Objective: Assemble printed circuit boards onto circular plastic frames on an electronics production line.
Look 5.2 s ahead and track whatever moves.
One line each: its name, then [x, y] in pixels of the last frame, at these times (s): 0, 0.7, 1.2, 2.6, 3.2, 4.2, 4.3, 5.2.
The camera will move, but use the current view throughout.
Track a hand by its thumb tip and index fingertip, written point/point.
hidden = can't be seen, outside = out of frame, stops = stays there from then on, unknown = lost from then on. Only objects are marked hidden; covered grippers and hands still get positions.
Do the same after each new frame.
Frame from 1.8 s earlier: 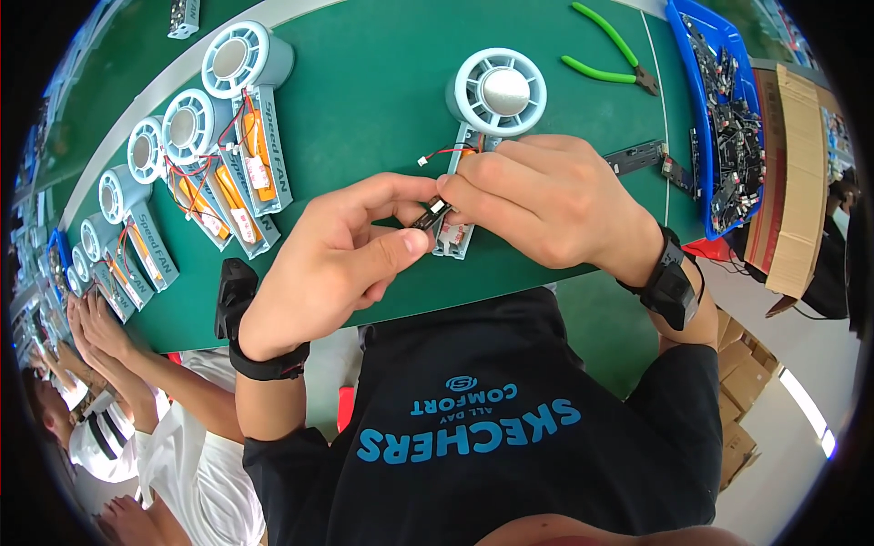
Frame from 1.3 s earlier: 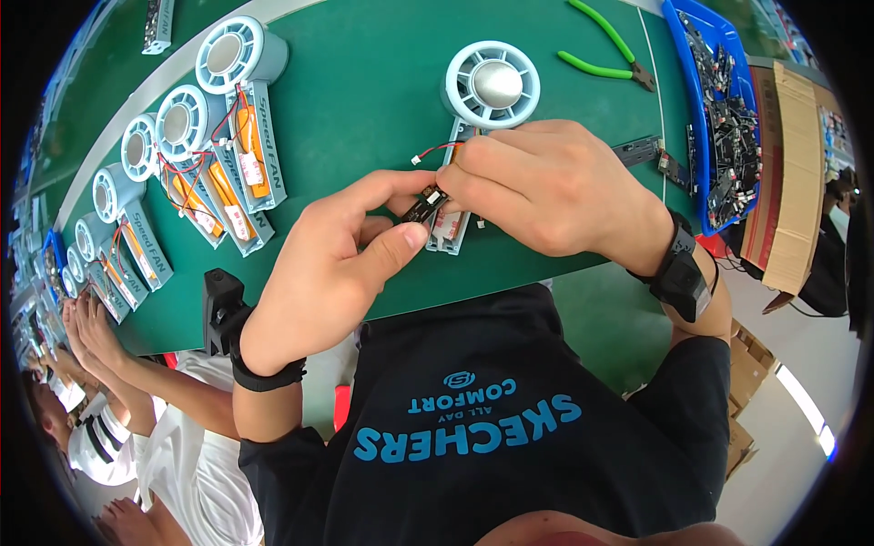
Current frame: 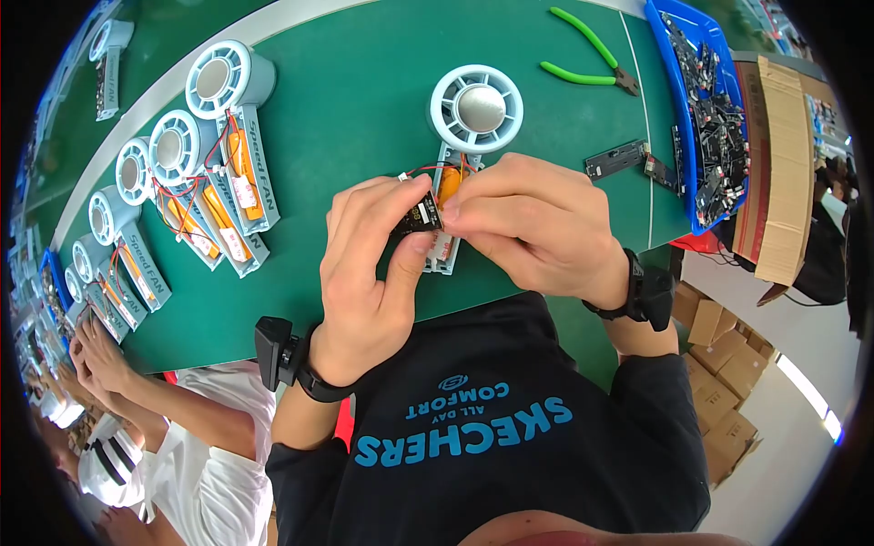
black circuit board: [417, 216] [510, 238] [592, 261] [663, 56] stops
black circuit board: [615, 160] [615, 160] [615, 160] [503, 334] [448, 209] [459, 213] [453, 219] [448, 228]
left hand: [424, 231]/[423, 185] [63, 346]/[79, 339] [536, 261]/[550, 210] [509, 356]/[502, 256] [459, 232]/[453, 166] [464, 245]/[454, 176] [463, 246]/[449, 177] [452, 249]/[448, 187]
right hand: [459, 226]/[448, 209] [444, 217]/[485, 225] [512, 264]/[518, 234] [546, 334]/[549, 328] [484, 213]/[485, 191] [486, 202]/[494, 186] stops

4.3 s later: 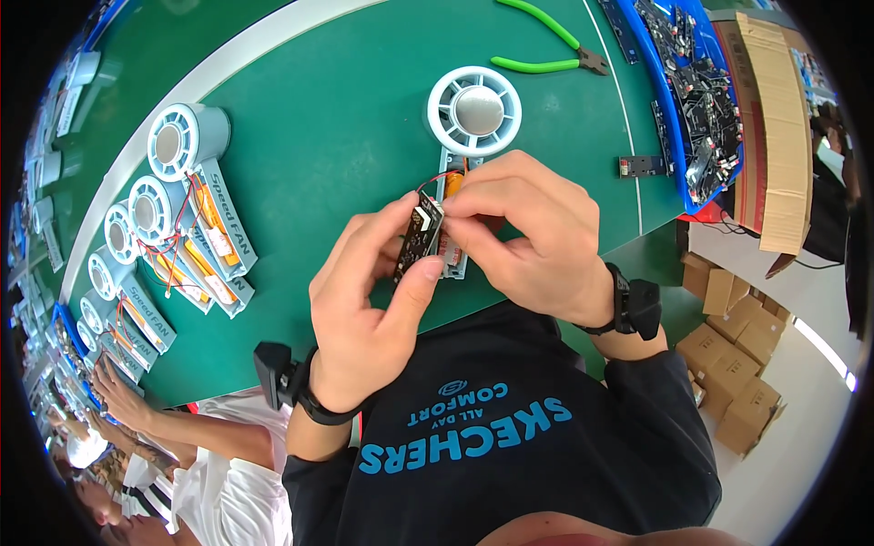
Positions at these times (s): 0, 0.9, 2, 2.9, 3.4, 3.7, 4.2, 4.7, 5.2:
black circuit board: [418, 239] [416, 248] [399, 227] [446, 222] [394, 244] [410, 219] [473, 189] [446, 182] [454, 207]
left hand: [433, 263]/[409, 197] [424, 267]/[412, 205] [413, 245]/[405, 191] [416, 237]/[434, 198] [399, 252]/[412, 216] [418, 236]/[413, 183] [460, 213]/[472, 173] [466, 214]/[479, 178] [465, 233]/[477, 191]
right hand: [453, 213]/[456, 201] [455, 219]/[456, 205] [464, 216]/[464, 195] [461, 232]/[457, 213] [455, 208]/[425, 189] [462, 186]/[452, 174] [521, 158]/[519, 146] [533, 156]/[529, 141] [516, 194]/[524, 168]

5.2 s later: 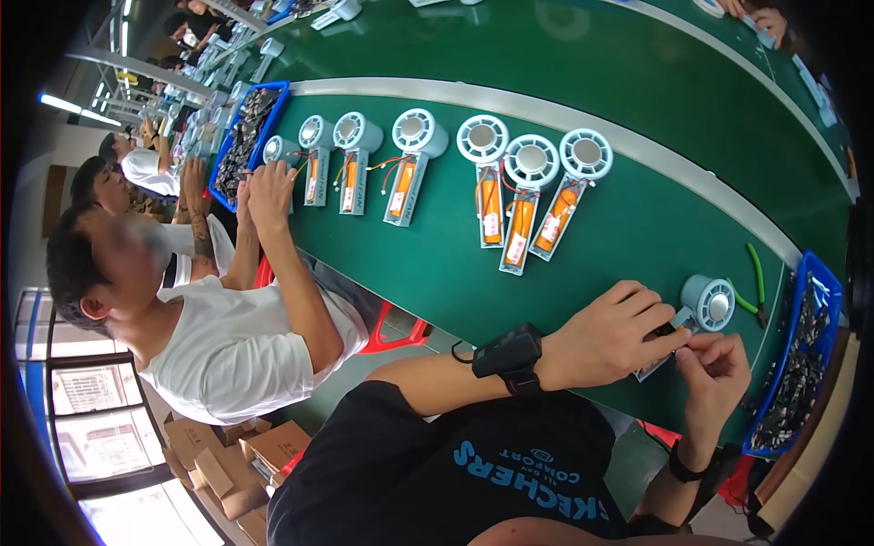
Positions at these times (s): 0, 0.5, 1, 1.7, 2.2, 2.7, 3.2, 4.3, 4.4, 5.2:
black circuit board: [661, 332] [733, 333] [737, 344] [703, 333] [693, 368] [709, 376] [714, 368] [818, 247] stops
light blue handheld fan frame: [695, 315] [695, 315] [700, 314] [699, 314] [701, 313] [710, 325] [721, 327] [834, 241] stops
left hand: [654, 350]/[682, 332] [643, 328]/[671, 309] [652, 352]/[665, 320] [647, 348]/[657, 320] [649, 331]/[653, 309] [659, 332]/[656, 312] [651, 363]/[658, 315] [678, 351]/[689, 352] [679, 349]/[690, 351] [683, 370]/[687, 372]
right hand: [684, 352]/[699, 341] [678, 344]/[685, 321] [684, 333]/[691, 323] [680, 333]/[688, 326] [668, 337]/[677, 319] [671, 337]/[678, 328] [672, 331]/[680, 318] [762, 325]/[775, 324] [745, 373]/[756, 372] [612, 433]/[620, 429]

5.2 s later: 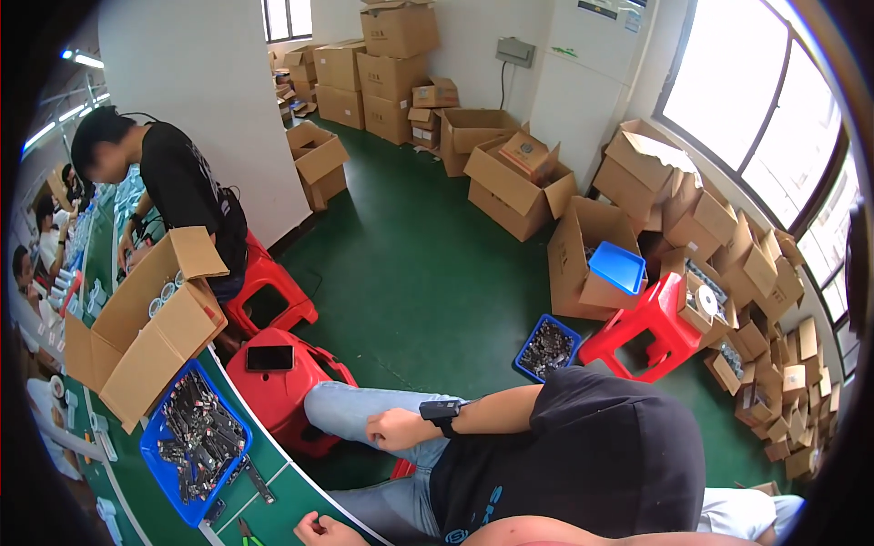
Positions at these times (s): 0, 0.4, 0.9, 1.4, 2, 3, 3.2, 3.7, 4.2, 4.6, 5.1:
black circuit board: [258, 480] [258, 480] [258, 480] [258, 480] hidden [306, 516] [329, 543] outside outside outside outside
left hand: [320, 518]/[316, 513] [332, 526]/[326, 520] [340, 529]/[337, 524] [361, 514]/[352, 510] outside [390, 544]/outside [391, 544]/outside outside outside stops
right hand: [382, 439]/[375, 438] [373, 450]/[370, 449] [252, 202]/[240, 181] [118, 273]/[107, 238] [276, 504]/[258, 509] [312, 495]/[299, 504] [341, 524]/[326, 529] outside outside stops

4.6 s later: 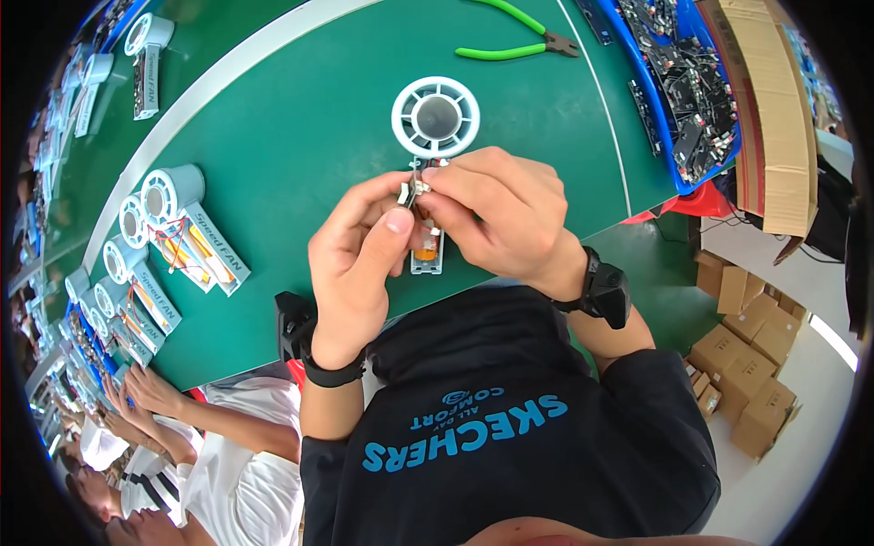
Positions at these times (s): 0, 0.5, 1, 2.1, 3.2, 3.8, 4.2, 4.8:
black circuit board: [408, 198] [385, 218] [400, 205] [390, 217] [403, 219] [422, 220] [404, 218] [415, 215]
left hand: [397, 216]/[404, 178] [408, 214]/[388, 173] [409, 214]/[410, 187] [402, 222]/[402, 177] [418, 220]/[415, 176] [421, 229]/[418, 188] [414, 219]/[408, 180] [421, 223]/[419, 183]
right hand: [426, 191]/[430, 179] [435, 188]/[435, 179] [439, 208]/[432, 186] [452, 188]/[452, 175] [456, 196]/[439, 189] [456, 205]/[436, 187] [447, 214]/[437, 176] [453, 207]/[449, 175]

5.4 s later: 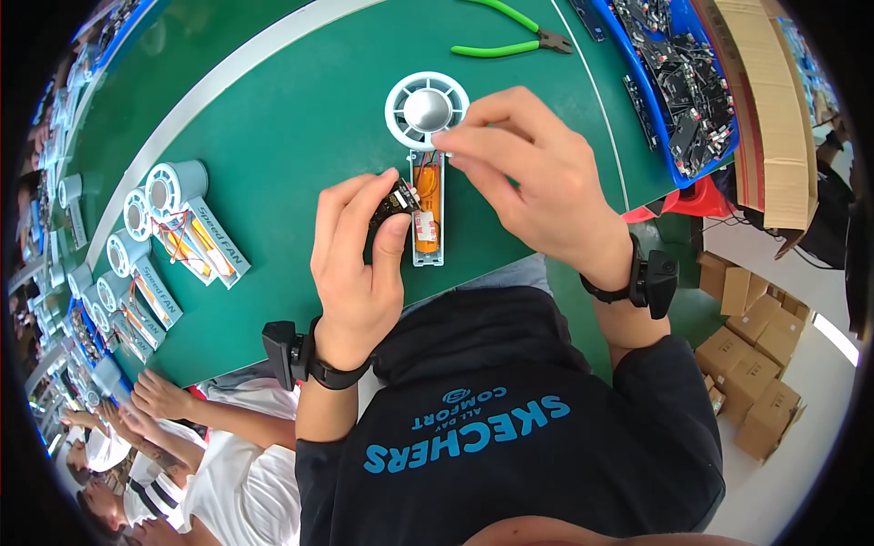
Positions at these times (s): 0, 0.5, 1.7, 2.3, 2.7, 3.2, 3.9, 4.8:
black circuit board: [395, 205] [404, 216] [391, 193] [400, 206] [401, 200] [408, 188] [412, 200] [430, 223]
left hand: [406, 215]/[393, 174] [409, 224]/[412, 186] [414, 215]/[426, 173] [412, 215]/[441, 177] [420, 208]/[414, 166] [416, 198]/[414, 159] [427, 198]/[409, 167] [411, 200]/[416, 172]
right hand: [466, 159]/[453, 140] [471, 194]/[476, 183] [449, 193]/[450, 180] [465, 203]/[477, 184] [461, 183]/[454, 160] [442, 187]/[432, 164] [478, 188]/[450, 162] [469, 190]/[451, 160]

